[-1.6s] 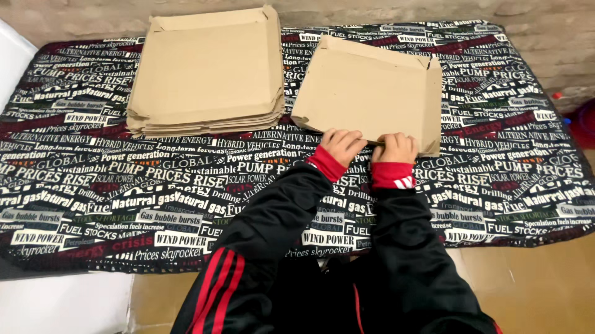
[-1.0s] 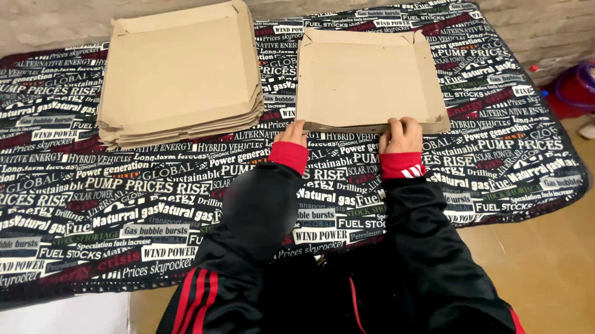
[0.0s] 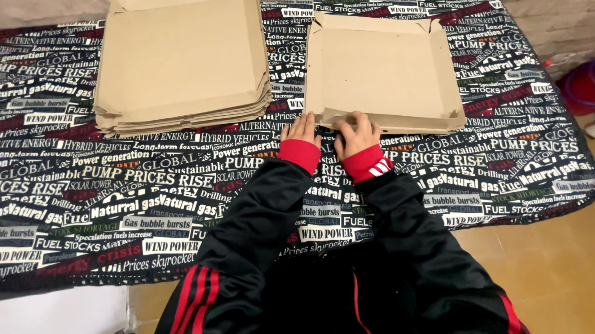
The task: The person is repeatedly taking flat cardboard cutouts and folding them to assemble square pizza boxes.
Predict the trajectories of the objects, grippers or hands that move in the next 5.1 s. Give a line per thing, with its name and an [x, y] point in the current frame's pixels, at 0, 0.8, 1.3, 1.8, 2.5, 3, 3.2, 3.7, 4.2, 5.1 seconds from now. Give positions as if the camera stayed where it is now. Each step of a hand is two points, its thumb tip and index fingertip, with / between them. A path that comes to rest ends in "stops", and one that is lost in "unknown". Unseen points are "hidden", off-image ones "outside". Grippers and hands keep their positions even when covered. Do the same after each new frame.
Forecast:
brown cardboard pizza box lid: [379, 71] [383, 74] [387, 77] [388, 78] [400, 67] [405, 65] [388, 74] [389, 76] [392, 76] [409, 78]
left hand: [319, 137]/[310, 113] [306, 127]/[306, 114] [325, 124]/[323, 119] [328, 127]/[325, 124] [298, 114]/[297, 108] [302, 117]/[303, 114] [301, 117]/[301, 113] [316, 116]/[315, 114] [329, 119]/[332, 115] [337, 134]/[348, 119]
right hand: [338, 137]/[337, 125] [350, 127]/[355, 126] [346, 126]/[353, 126] [345, 129]/[353, 128] [446, 137]/[448, 130] [376, 112]/[378, 99] [387, 125]/[383, 118] [399, 136]/[394, 126] [383, 137]/[392, 112] [354, 136]/[362, 120]

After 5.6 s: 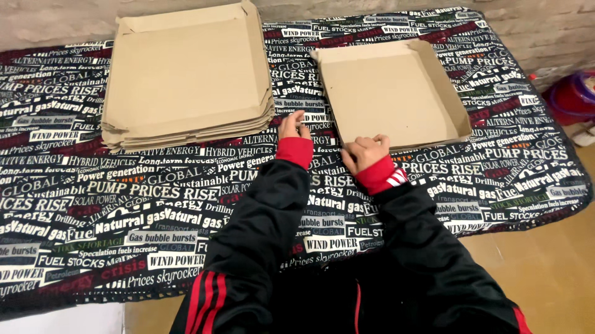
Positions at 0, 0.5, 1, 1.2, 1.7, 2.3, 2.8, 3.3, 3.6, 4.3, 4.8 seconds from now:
brown cardboard pizza box lid: [390, 96] [413, 104] [416, 103] [419, 102] [420, 102] [414, 106] [426, 105] stops
left hand: [304, 130]/[307, 115] [308, 134]/[314, 123] [346, 147]/[348, 143] [351, 146]/[353, 143] [362, 148]/[360, 146] [320, 125]/[319, 118] [318, 124]/[321, 121] [332, 128]/[334, 122] [355, 132]/[362, 112] [352, 131]/[353, 107] [343, 127]/[343, 104]
right hand: [345, 149]/[350, 150] [443, 164]/[448, 145] [384, 150]/[385, 148] [381, 149]/[384, 149] [378, 151]/[382, 151] [376, 155]/[370, 151] [489, 183]/[486, 169] [384, 146]/[377, 132] [382, 148]/[380, 130] [381, 149]/[382, 127] [389, 141]/[393, 131]

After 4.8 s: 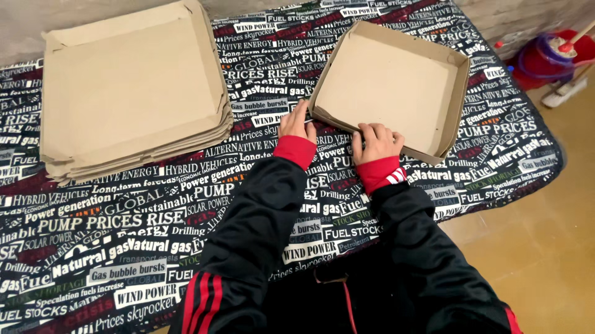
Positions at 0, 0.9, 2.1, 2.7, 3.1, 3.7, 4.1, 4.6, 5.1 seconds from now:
brown cardboard pizza box lid: [390, 89] [391, 111] [432, 109] [428, 135] [408, 132] [398, 109] [397, 109] [391, 112] [390, 119]
left hand: [308, 123]/[305, 99] [326, 171]/[329, 169] [344, 169]/[332, 141] [346, 180]/[339, 157] [331, 177]/[325, 154] [330, 154]/[330, 137] [334, 158]/[334, 147] [343, 175]/[334, 141] [330, 166]/[325, 137]
right hand: [355, 133]/[359, 123] [346, 166]/[348, 159] [526, 153]/[558, 150] [520, 196]/[537, 180] [493, 189]/[497, 173] [464, 170]/[472, 158] [461, 167]/[466, 158] [447, 170]/[454, 155] [417, 192]/[450, 175]

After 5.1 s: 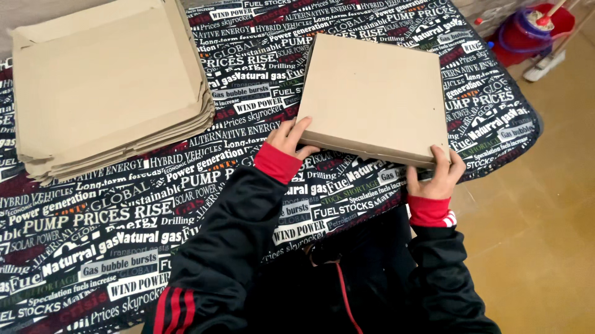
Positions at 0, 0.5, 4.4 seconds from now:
brown cardboard pizza box lid: [374, 97] [372, 127] outside
left hand: [317, 149]/[309, 119] [272, 156]/[279, 135] [13, 148]/outside
right hand: [404, 168]/[434, 148] [442, 176]/[502, 164] unknown

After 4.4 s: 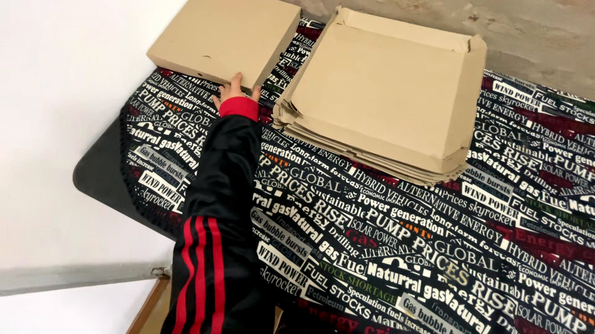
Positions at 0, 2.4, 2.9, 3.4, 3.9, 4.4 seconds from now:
flat cardboard pizza box cutout: [386, 88] [386, 88] [388, 87] [384, 85] [430, 114] [583, 233]
left hand: [259, 87]/[240, 75] [268, 79]/[256, 67] [321, 136]/[316, 118] [324, 124]/[324, 119] [396, 181]/[406, 181] [523, 283]/[538, 291]

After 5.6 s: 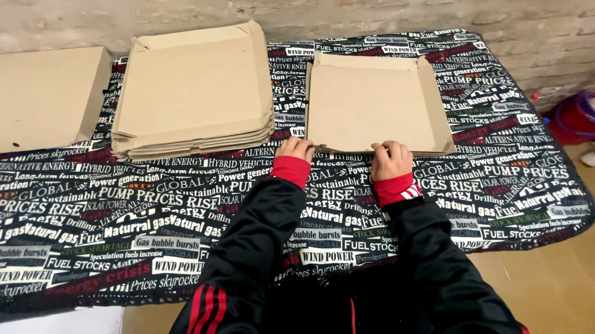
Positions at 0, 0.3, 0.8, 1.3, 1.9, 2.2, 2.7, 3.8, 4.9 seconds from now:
left hand: [312, 150]/[312, 145] [309, 154]/[306, 148] [312, 154]/[309, 144] [319, 156]/[317, 146] [319, 162]/[315, 147] [321, 163]/[316, 145] [316, 163]/[318, 146] [326, 160]/[328, 143] [320, 152]/[319, 150]
right hand: [379, 153]/[373, 146] [377, 155]/[374, 147] [349, 155]/[352, 152] [351, 160]/[354, 150] [353, 163]/[349, 156] [352, 163]/[348, 157] [353, 163]/[348, 157] [353, 164]/[349, 156] [348, 154]/[355, 155]

